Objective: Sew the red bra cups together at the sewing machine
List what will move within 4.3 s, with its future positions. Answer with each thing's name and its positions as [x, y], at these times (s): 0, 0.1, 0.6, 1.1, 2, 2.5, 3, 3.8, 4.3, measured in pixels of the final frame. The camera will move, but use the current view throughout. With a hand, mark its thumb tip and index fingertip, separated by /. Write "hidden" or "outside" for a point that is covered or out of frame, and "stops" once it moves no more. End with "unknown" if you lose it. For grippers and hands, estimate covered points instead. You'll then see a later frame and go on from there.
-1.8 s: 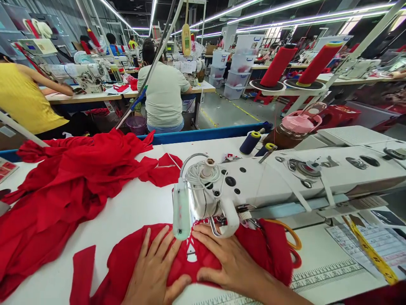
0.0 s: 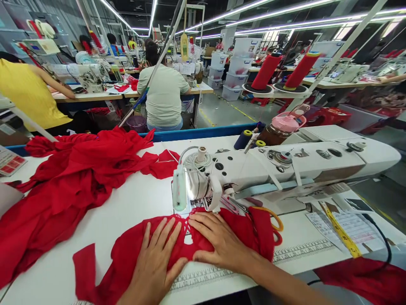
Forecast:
red bra: [188, 246] [187, 247] [182, 245] [184, 242] [183, 240] [185, 242] [163, 242] [146, 240] [148, 240]
left hand: [181, 254]/[181, 226] [178, 254]/[180, 229] [183, 273]/[186, 255] [185, 273]/[186, 253] [178, 269]/[185, 249] [178, 274]/[187, 257] [159, 244]/[161, 243] [138, 238]/[134, 228] [147, 239]/[141, 228]
right hand: [193, 260]/[188, 224] [192, 262]/[187, 224] [190, 247]/[183, 244] [191, 246]/[183, 243] [191, 246]/[183, 242] [191, 239]/[181, 231] [159, 226]/[165, 231] [140, 228]/[149, 223] [142, 227]/[151, 220]

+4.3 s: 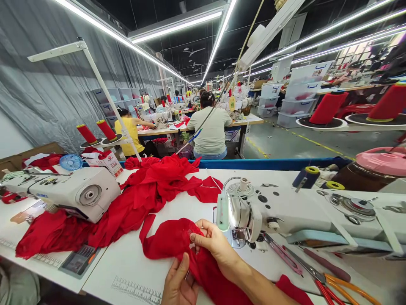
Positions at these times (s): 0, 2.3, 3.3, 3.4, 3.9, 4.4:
red bra: [192, 252] [201, 260] [222, 281] [222, 280] [225, 284] [226, 283]
right hand: [191, 234]/[196, 234] [232, 303]/[218, 287] outside/[231, 295] [238, 302]/[228, 292] [232, 297]/[228, 258] [233, 302]/[228, 258]

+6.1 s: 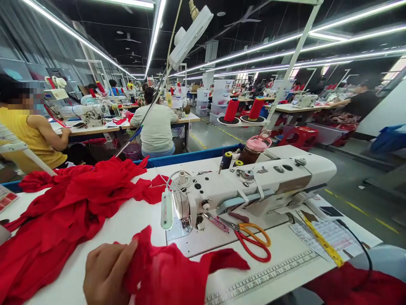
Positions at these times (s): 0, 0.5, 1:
red bra: [166, 273] [143, 276] [142, 278]
pink thread snips: [217, 223] [209, 220] hidden
left hand: [135, 253]/[140, 246] [135, 259]/[140, 257] [137, 273]/[142, 264]

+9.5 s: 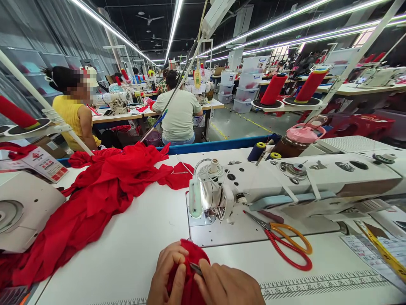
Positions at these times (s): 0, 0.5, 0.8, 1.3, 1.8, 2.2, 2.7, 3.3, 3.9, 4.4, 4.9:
red bra: [191, 273] [192, 274] [193, 273] [193, 273] [193, 272] [191, 271] [189, 278] [189, 279] stops
pink thread snips: [199, 263] [196, 268] [196, 268] [196, 266] [197, 264] [206, 271] [200, 268] [210, 266] [197, 270] stops

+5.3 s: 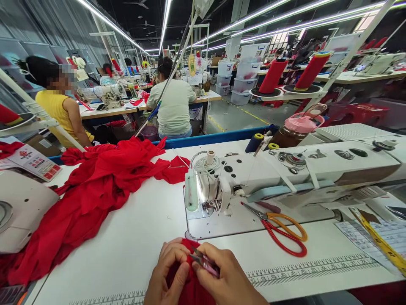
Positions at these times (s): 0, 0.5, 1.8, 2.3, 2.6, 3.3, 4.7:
pink thread snips: [205, 263] [202, 253] [198, 264] [208, 270] [206, 263] [201, 275] [211, 256]
right hand: [197, 264]/[201, 271] [198, 261]/[200, 266] [201, 268]/[202, 260] [202, 269]/[201, 265] [200, 267]/[205, 274] [207, 274]/[203, 268] [199, 259]/[207, 267]

